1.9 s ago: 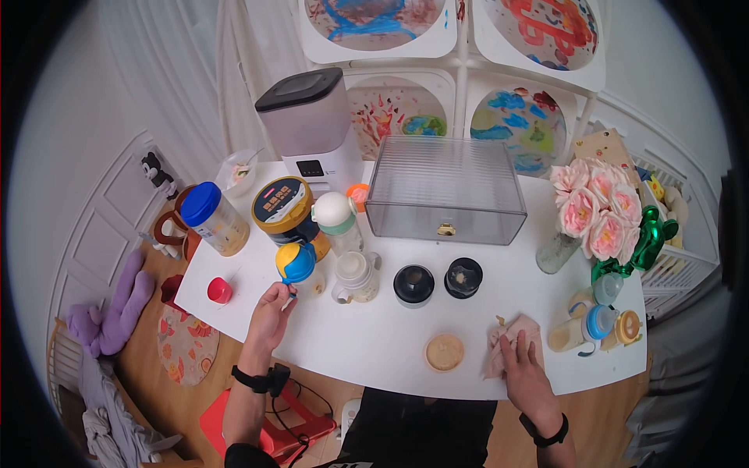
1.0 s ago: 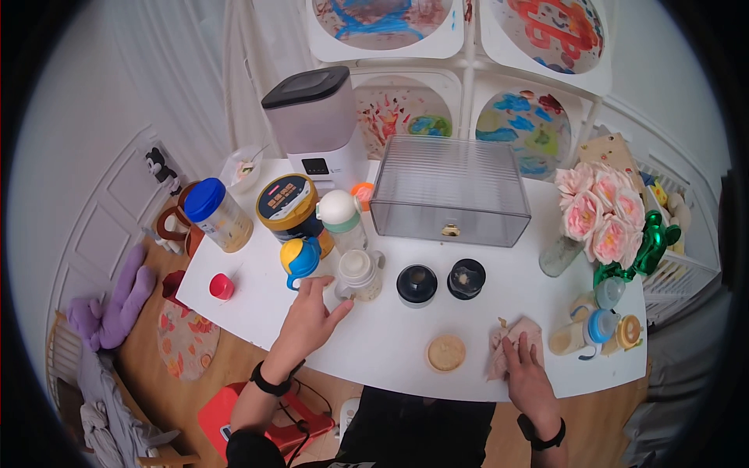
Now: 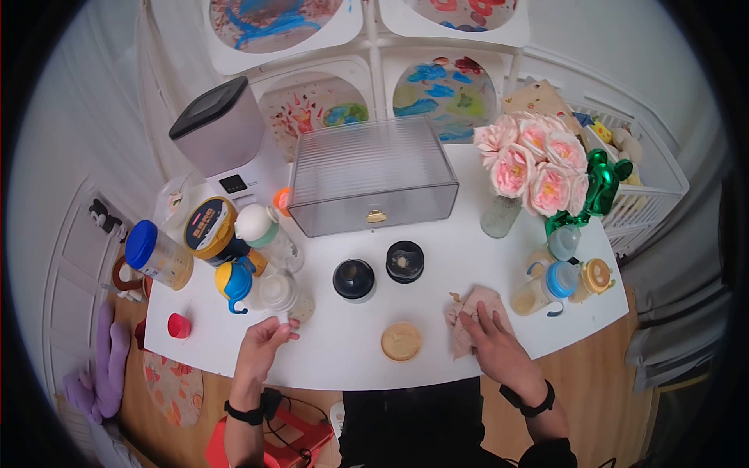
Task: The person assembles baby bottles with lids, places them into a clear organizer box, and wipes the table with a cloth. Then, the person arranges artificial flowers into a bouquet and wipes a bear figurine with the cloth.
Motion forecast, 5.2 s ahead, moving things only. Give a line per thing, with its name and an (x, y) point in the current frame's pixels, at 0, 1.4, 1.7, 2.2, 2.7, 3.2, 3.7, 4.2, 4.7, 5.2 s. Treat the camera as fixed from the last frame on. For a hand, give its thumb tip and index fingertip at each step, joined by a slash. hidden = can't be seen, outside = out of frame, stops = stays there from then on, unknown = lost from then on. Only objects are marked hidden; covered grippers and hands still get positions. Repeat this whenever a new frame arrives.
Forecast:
round peach powder container: (401, 342) (407, 338) (406, 340) (408, 339) (415, 344) (407, 358) (410, 358) (408, 388) (404, 354) (409, 349)
formula dispenser with black spout lid: (353, 280) (353, 280) (353, 280) (348, 283) (421, 305) (438, 336) (440, 330) (449, 379) (441, 328) (461, 375)
left hand: (287, 326)/(296, 324) (371, 400)/(369, 367) (372, 387)/(363, 351) (415, 365)/(385, 324) (424, 361)/(400, 322) (439, 378)/(420, 319) (446, 367)/(423, 310) (426, 413)/(435, 353) (441, 363)/(414, 312) (432, 417)/(452, 355)
right hand: (478, 347)/(468, 314) (407, 361)/(410, 316) (405, 336)/(412, 284) (361, 304)/(349, 262) (426, 331)/(421, 272) (452, 365)/(441, 293) (438, 362)/(451, 289) (456, 408)/(433, 339) (419, 357)/(465, 281) (487, 404)/(436, 341)

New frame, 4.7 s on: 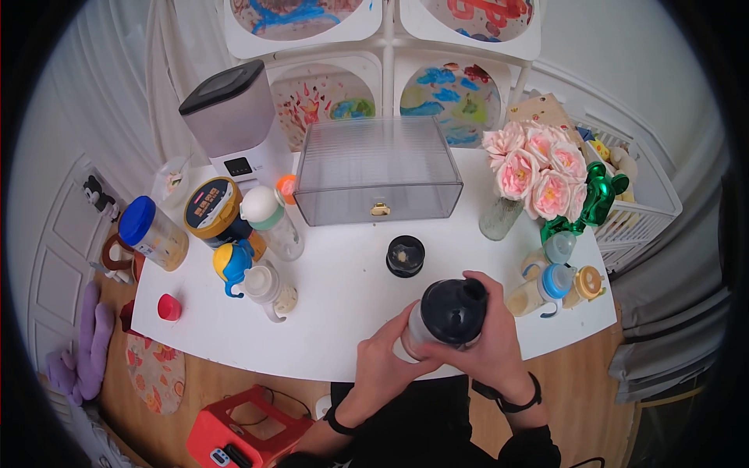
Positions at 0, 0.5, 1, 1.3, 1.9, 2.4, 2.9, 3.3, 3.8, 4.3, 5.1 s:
round peach powder container: (410, 342) (416, 336) (422, 330) (416, 336) (343, 344) (304, 345) (291, 345) stops
formula dispenser with black spout lid: (448, 316) (468, 362) (467, 301) (451, 306) (369, 338) (278, 340) (268, 340) stops
baby bottle with light blue collar and handles: (543, 289) (543, 289) (543, 289) (543, 289) (543, 289) (543, 289) (543, 289) (541, 289) (493, 242) (352, 380) (199, 313)
left hand: (442, 354)/(418, 302) (434, 407)/(454, 346) (460, 345)/(433, 284) (447, 350)/(427, 288) (373, 365)/(351, 322) (292, 360)/(268, 323) (285, 361)/(261, 323) (265, 371)/(249, 346) (409, 395)/(404, 354) (362, 403)/(331, 369) (206, 323)/(198, 323)
right hand: (424, 345)/(471, 273) (489, 393)/(444, 328) (438, 342)/(488, 268) (455, 354)/(494, 261) (377, 370)/(395, 300) (475, 348)/(473, 328) (557, 312)/(579, 293) (539, 307)/(548, 306) (495, 264)/(506, 258) (390, 388)/(384, 362) (462, 346)/(453, 315)

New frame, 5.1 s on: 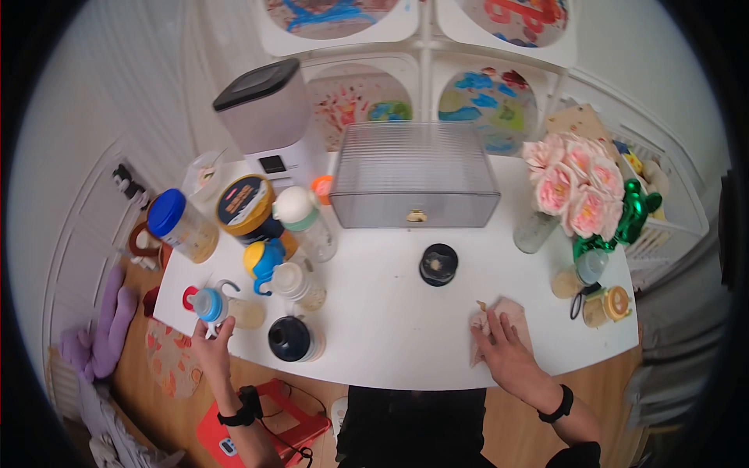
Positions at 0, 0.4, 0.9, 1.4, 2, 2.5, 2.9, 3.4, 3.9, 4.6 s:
clear baby bottle body: (597, 311) (597, 311) (596, 310) (514, 353) (440, 387) (420, 335) (412, 334) (431, 333) (422, 345) (423, 313)
yellow bottle lid with green handles and straw: (617, 303) (617, 303) (614, 302) (566, 339) (477, 376) (471, 316) (449, 311) (480, 318) (461, 328) (470, 278)
left hand: (231, 319)/(223, 318) (225, 313)/(208, 302) (191, 348)/(162, 350) (509, 397)/(501, 325) (420, 408)/(464, 370) (441, 361)/(421, 310) (415, 330)/(415, 305) (414, 325)/(430, 309) (411, 310)/(445, 341) (392, 299)/(433, 309)
right hand: (486, 359)/(481, 327) (568, 327)/(576, 316) (598, 313)/(623, 290) (533, 365)/(562, 315) (481, 402)/(465, 340) (464, 349)/(484, 288) (482, 329)/(498, 270) (468, 352)/(483, 278) (466, 364)/(442, 300) (472, 326)/(463, 237)

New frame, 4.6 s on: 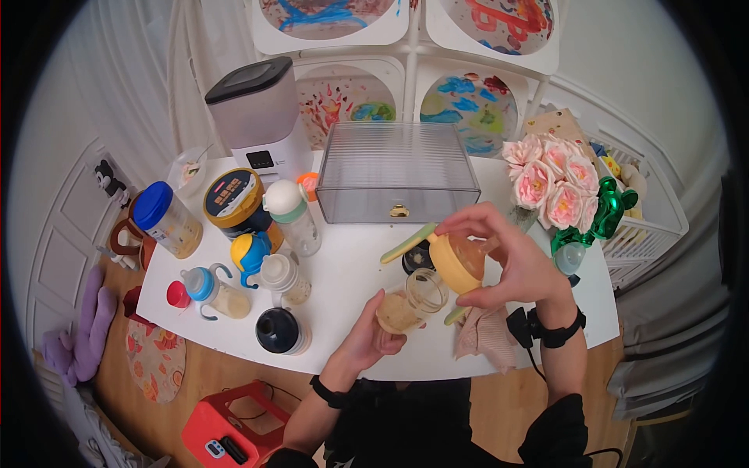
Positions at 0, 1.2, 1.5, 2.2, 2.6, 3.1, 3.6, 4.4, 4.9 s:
clear baby bottle body: (408, 303) (394, 269) (394, 260) (412, 248) (420, 244) (432, 240) (432, 242) (428, 249) (421, 244)
yellow bottle lid with green handles and straw: (458, 260) (455, 222) (479, 208) (535, 231) (551, 252) (550, 256) (551, 255) (548, 252) (548, 248)
left hand: (379, 289)/(418, 299) (366, 266)/(375, 264) (383, 259)/(367, 247) (418, 255)/(395, 219) (423, 256)/(402, 211) (434, 257)/(427, 210) (432, 260)/(430, 210) (425, 270)/(428, 220) (423, 268)/(413, 217)
right hand: (461, 305)/(450, 222) (448, 247)/(454, 195) (467, 233)/(481, 184) (522, 257)/(540, 202) (538, 282)/(556, 221) (535, 288)/(557, 227) (537, 287)/(557, 226) (535, 283)/(556, 222) (535, 276)/(554, 219)

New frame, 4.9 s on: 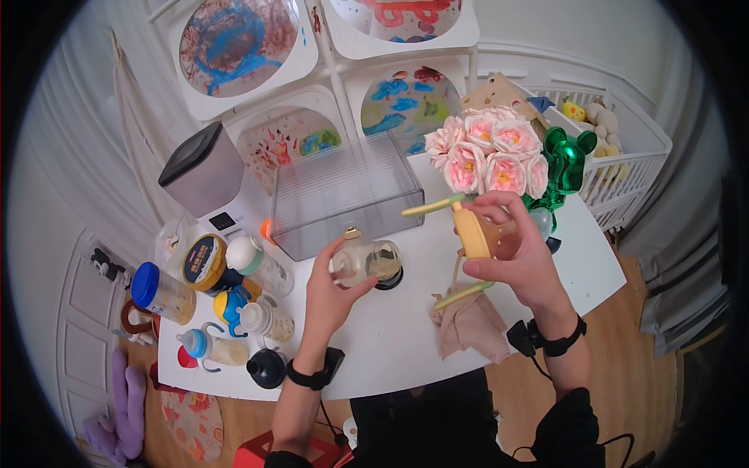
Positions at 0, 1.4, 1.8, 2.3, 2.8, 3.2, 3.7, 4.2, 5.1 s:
clear baby bottle body: (365, 262) (411, 297) (406, 313) (418, 324) (425, 264) (426, 279) (403, 291) (364, 277) (369, 256)
yellow bottle lid with green handles and straw: (475, 235) (419, 257) (415, 285) (444, 290) (482, 241) (491, 248) (466, 247) (472, 218) (469, 222)
left hand: (374, 284)/(349, 240) (383, 289)/(424, 298) (383, 295)/(425, 306) (395, 319)/(426, 320) (409, 341)/(367, 292) (320, 287)/(365, 255) (365, 288)/(389, 279) (350, 277)/(343, 268) (380, 270)/(360, 222)
right hand: (464, 270)/(478, 201) (420, 295)/(413, 214) (416, 320)/(407, 258) (442, 337)/(431, 274) (441, 292)/(459, 215) (442, 293)/(475, 212) (426, 294)/(447, 211) (432, 253)/(456, 181) (437, 253)/(462, 195)

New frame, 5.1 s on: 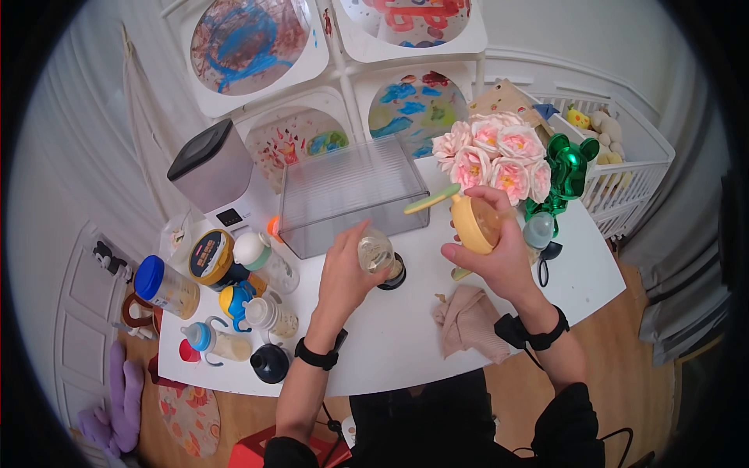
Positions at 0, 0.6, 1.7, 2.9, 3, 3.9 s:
clear baby bottle body: (376, 254) (392, 285) (415, 325) (408, 334) (406, 325) (406, 342)
yellow bottle lid with green handles and straw: (474, 222) (471, 216) (452, 293) (447, 309) (448, 304) (446, 316)
left hand: (386, 268)/(367, 221) (364, 280)/(376, 271) (402, 324)/(413, 310) (423, 365)/(406, 312) (421, 353)/(393, 306) (408, 360)/(414, 326)
right hand: (443, 251)/(467, 197) (440, 253)/(461, 184) (440, 338)/(435, 267) (451, 339)/(456, 279) (444, 334)/(455, 280) (460, 359)/(451, 278)

